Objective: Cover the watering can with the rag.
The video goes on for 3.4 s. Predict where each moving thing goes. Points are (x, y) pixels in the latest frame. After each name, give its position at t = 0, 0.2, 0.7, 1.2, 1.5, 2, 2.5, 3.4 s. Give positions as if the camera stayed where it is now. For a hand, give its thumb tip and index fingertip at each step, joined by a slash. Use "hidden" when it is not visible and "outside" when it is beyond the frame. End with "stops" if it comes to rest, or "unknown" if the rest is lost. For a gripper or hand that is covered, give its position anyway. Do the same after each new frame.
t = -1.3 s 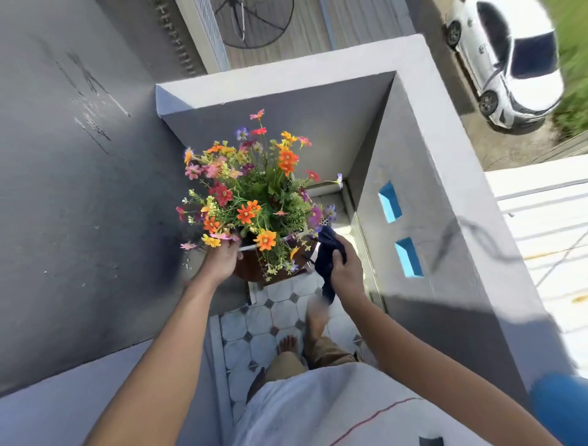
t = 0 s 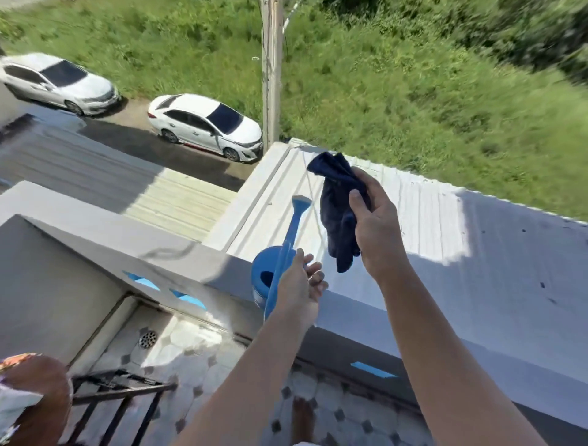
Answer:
blue watering can: (275, 272) (274, 274) (253, 272) (122, 284) (106, 319) (151, 342) (159, 342) (161, 344)
dark blue rag: (338, 210) (342, 217) (290, 209) (119, 242) (102, 287) (162, 326) (163, 330) (163, 342)
left hand: (303, 251)/(314, 260) (297, 246)/(303, 253) (252, 245)/(267, 246) (93, 271)/(116, 276) (90, 309)/(104, 310) (151, 333)/(153, 339) (154, 340)/(162, 343) (161, 342)/(152, 347)
right hand: (356, 194)/(350, 173) (357, 200)/(352, 181) (303, 190)/(293, 173) (127, 225)/(110, 210) (106, 275)/(99, 267) (165, 319)/(167, 321) (161, 322)/(162, 326) (241, 361)/(246, 358)

